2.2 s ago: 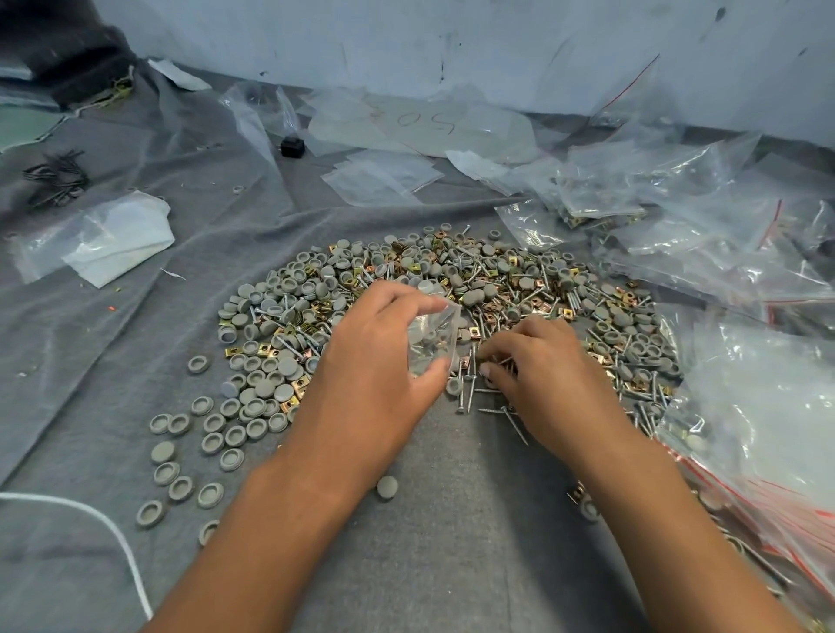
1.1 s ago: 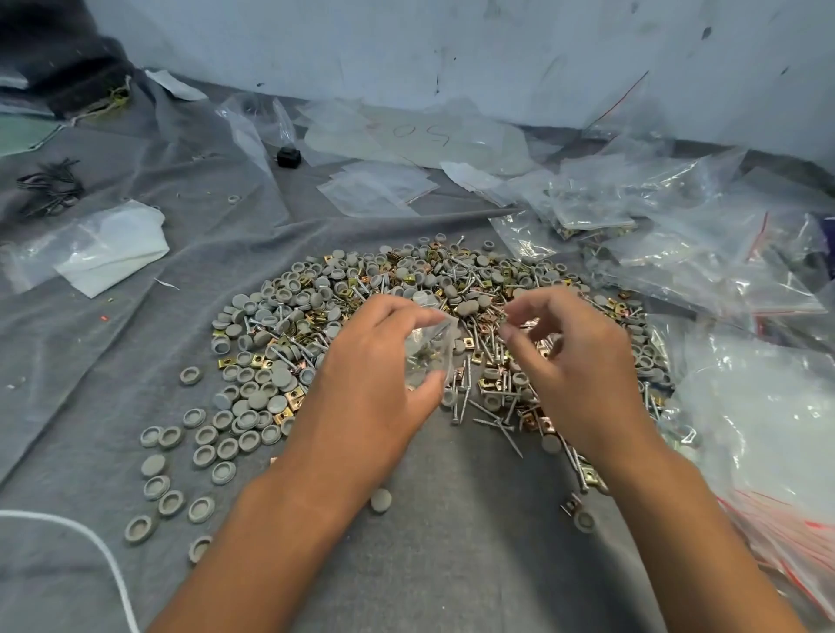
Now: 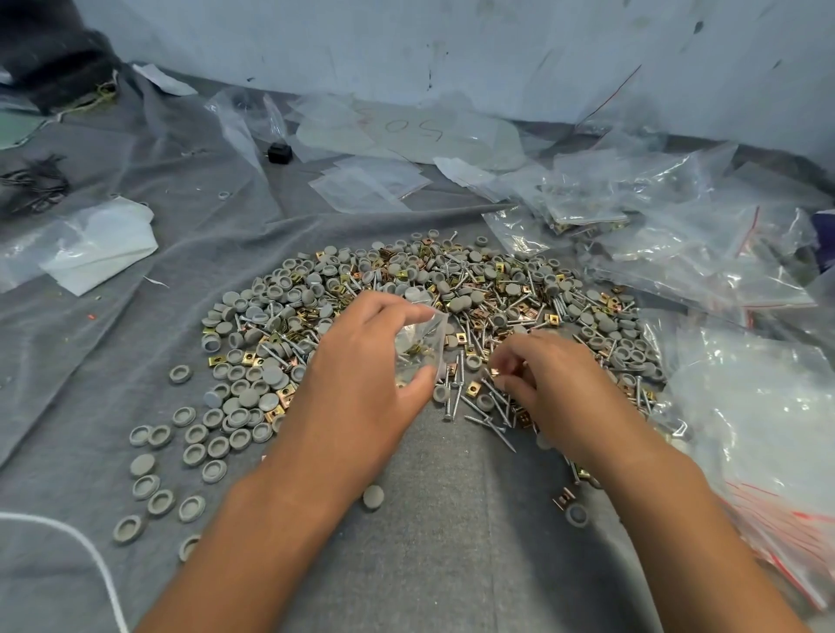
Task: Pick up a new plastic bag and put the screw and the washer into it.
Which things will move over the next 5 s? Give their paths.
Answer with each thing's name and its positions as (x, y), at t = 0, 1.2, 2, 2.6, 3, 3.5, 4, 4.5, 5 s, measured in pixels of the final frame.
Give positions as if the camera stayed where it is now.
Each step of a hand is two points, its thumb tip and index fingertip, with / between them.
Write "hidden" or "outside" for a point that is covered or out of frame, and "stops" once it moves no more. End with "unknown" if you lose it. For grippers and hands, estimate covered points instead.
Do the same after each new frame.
clear zip bag with hardware: (419, 345) (417, 345) (418, 345) (416, 351) (421, 347) (416, 343) (412, 342) (401, 333) (407, 336)
grey plastic cap washer: hidden hidden hidden hidden hidden hidden hidden (519, 376) (516, 396)
left hand: (438, 363)/(439, 303) (441, 362)/(439, 296) (441, 361)/(439, 301) (439, 371)/(441, 314) (438, 367)/(442, 305) (440, 365)/(439, 298) (439, 364)/(434, 297) (429, 363)/(423, 290) (433, 364)/(433, 294)
right hand: (495, 373)/(487, 363) (504, 410)/(511, 404) (464, 389)/(470, 383) (437, 346)/(440, 319) (490, 356)/(493, 327) (495, 371)/(500, 345) (522, 345)/(514, 341) (518, 378)/(507, 359) (508, 411)/(502, 390)

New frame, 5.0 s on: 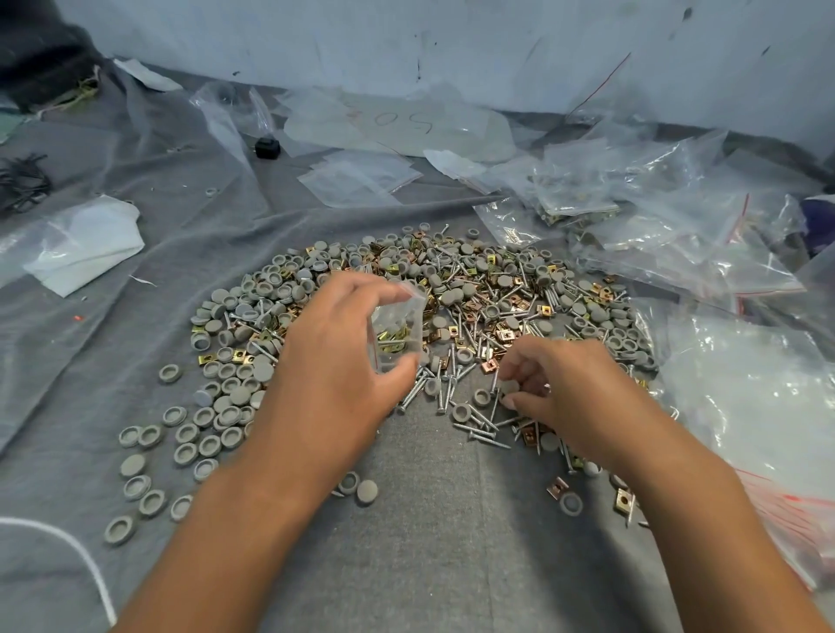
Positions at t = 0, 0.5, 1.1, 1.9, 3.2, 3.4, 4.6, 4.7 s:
clear zip bag with hardware: (397, 329) (413, 342) (411, 339) (408, 338) (410, 340) (408, 337) (446, 349) (458, 358)
grey plastic cap washer: (509, 388) (452, 313) hidden hidden hidden hidden hidden hidden
grey plastic cap washer: hidden hidden (532, 374) (538, 372) (425, 326) hidden hidden hidden
left hand: (423, 357)/(422, 286) (434, 369)/(432, 306) (428, 367)/(430, 303) (435, 368)/(430, 299) (436, 365)/(431, 302) (430, 360)/(430, 303) (486, 369)/(478, 302) (475, 354)/(478, 307)
right hand: (501, 403)/(494, 381) (439, 332)/(449, 299) (542, 338)/(537, 321) (532, 366)/(534, 362) (431, 334)/(438, 319) (422, 336)/(423, 313) (505, 304)/(495, 304) (509, 304)/(503, 300)

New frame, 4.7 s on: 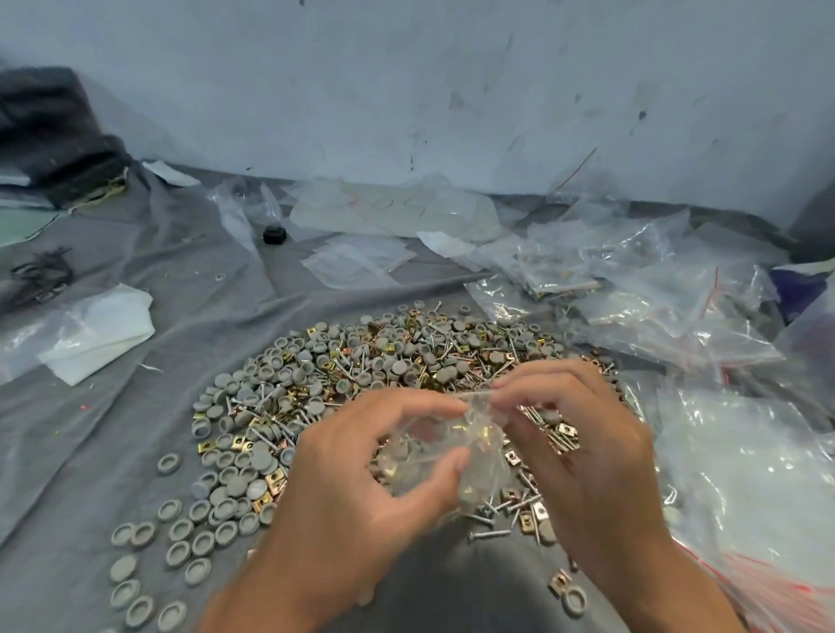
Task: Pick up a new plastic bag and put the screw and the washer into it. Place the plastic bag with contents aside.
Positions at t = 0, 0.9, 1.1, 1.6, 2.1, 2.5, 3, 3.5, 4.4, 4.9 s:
clear zip bag with hardware: (450, 454) (453, 469) (454, 471) (451, 475) (462, 468) (470, 465) (469, 464) (482, 340) (604, 220) (604, 220)
left hand: (465, 452)/(466, 405) (447, 425)/(414, 374) (448, 429)/(415, 376) (450, 438)/(420, 385) (449, 426)/(408, 380) (453, 433)/(396, 393) (448, 436)/(414, 387) (416, 388)/(379, 335) (422, 391)/(404, 349) (482, 426)/(477, 394)
right hand: (495, 400)/(489, 396) (475, 409)/(494, 378) (464, 418)/(483, 371) (455, 428)/(476, 378) (472, 418)/(489, 375) (482, 410)/(506, 369) (472, 421)/(505, 374) (494, 271)/(486, 267) (747, 499)/(743, 493) (557, 393)/(536, 391)

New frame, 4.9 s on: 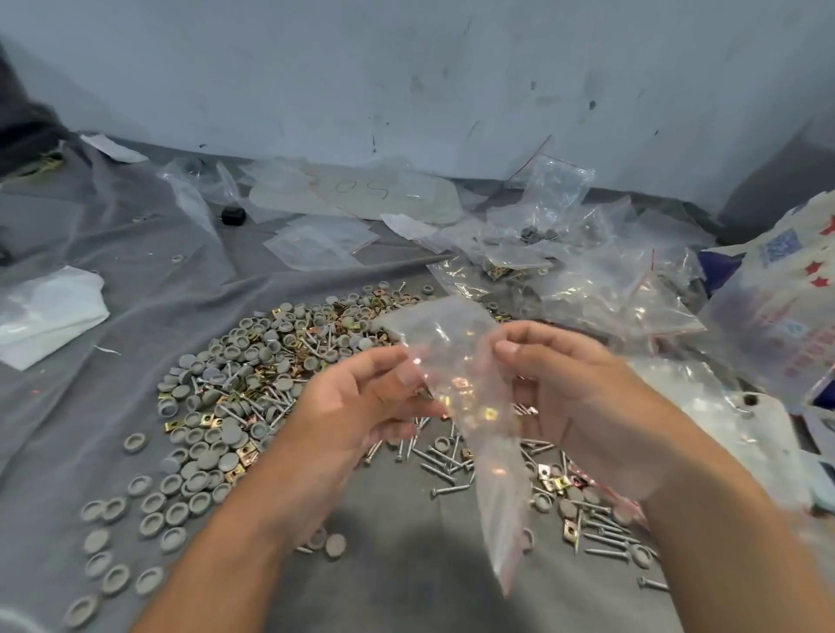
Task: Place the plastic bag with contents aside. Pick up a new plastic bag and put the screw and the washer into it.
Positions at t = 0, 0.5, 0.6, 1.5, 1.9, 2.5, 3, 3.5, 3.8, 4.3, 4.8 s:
clear zip bag with red strip: (470, 398) (354, 411) (356, 407) (383, 420) (379, 415) (400, 400) (391, 401) (402, 399) (366, 346) (387, 374) (394, 390)
silver screw: hidden hidden hidden hidden hidden hidden hidden hidden hidden (499, 433) (455, 374)
left hand: (432, 384)/(431, 361) (292, 323)/(299, 331) (281, 323)/(288, 330) (382, 460)/(396, 388) (381, 408)/(374, 377) (403, 400)/(408, 398) (364, 373)/(370, 381) (385, 394)/(403, 370) (351, 373)/(333, 310) (386, 417)/(403, 376) (405, 424)/(408, 368)
right hand: (498, 355)/(481, 354) (403, 444)/(394, 399) (408, 440)/(401, 390) (367, 416)/(397, 391) (382, 404)/(396, 386) (400, 384)/(399, 389) (415, 399)/(430, 402) (413, 386)/(424, 381) (499, 416)/(493, 398) (492, 429)/(495, 429) (457, 368)/(439, 344)

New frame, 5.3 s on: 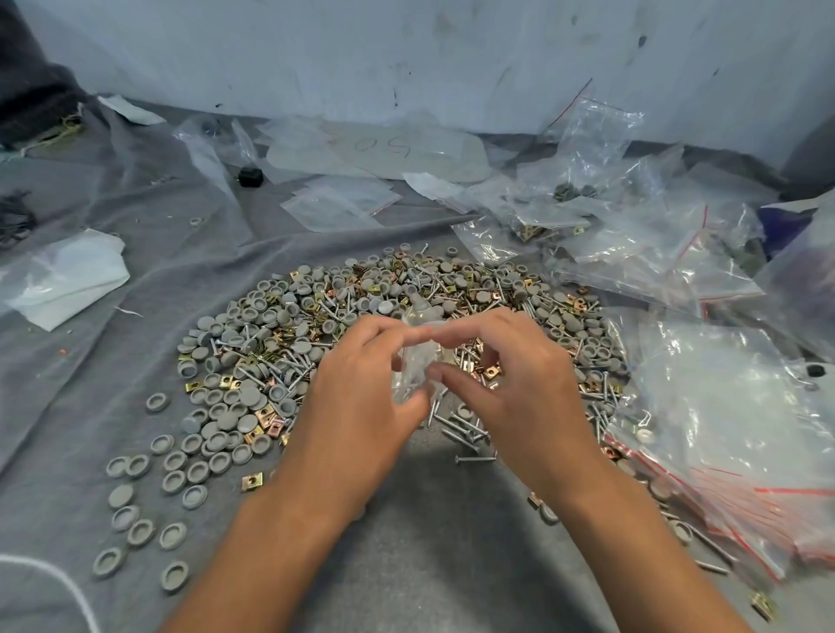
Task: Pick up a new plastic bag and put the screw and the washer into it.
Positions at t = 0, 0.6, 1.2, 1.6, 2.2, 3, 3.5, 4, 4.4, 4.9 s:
clear zip bag with red strip: (416, 358) (416, 356) (416, 357) (423, 359) (420, 363) (418, 367) (419, 367) (424, 370) (421, 374) (404, 300)
silver screw: hidden hidden hidden hidden hidden (512, 413) (529, 378) (437, 362) (429, 359) hidden
left hand: (436, 384)/(440, 328) (427, 385)/(429, 320) (424, 387)/(427, 320) (434, 393)/(435, 323) (434, 389)/(432, 322) (438, 384)/(437, 318) (439, 390)/(438, 323) (445, 393)/(442, 331) (444, 394)/(446, 336) (419, 332)/(393, 273)
right hand: (430, 367)/(430, 338) (530, 398)/(530, 405) (548, 401)/(541, 390) (458, 352)/(450, 355) (461, 353)/(461, 330) (501, 418)/(513, 414) (515, 364)/(524, 368) (446, 368)/(447, 351) (428, 372)/(429, 346) (479, 409)/(458, 388)

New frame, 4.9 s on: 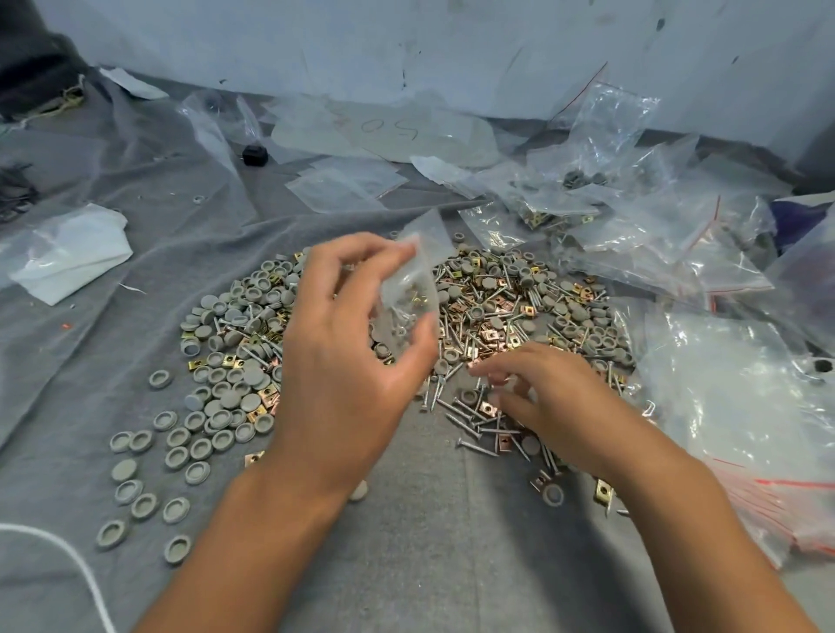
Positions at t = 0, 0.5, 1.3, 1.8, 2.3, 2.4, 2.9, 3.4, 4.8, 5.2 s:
clear zip bag with red strip: (412, 281) (401, 319) (405, 342) (399, 325) (393, 323) (395, 326) (401, 338) (380, 313) (390, 327) (389, 330)
left hand: (427, 313)/(402, 253) (422, 340)/(412, 275) (428, 358)/(424, 307) (416, 344)/(407, 282) (410, 339)/(398, 276) (410, 343)/(400, 279) (426, 353)/(418, 289) (401, 328)/(386, 264) (406, 349)/(408, 288) (406, 348)/(408, 286)
right hand: (483, 394)/(463, 373) (500, 341)/(485, 335) (425, 327)/(413, 308) (431, 352)/(434, 339) (437, 351)/(421, 320) (429, 355)/(419, 338) (423, 326)/(416, 308) (406, 362)/(412, 364) (429, 395)/(425, 387) (437, 406)/(427, 399)

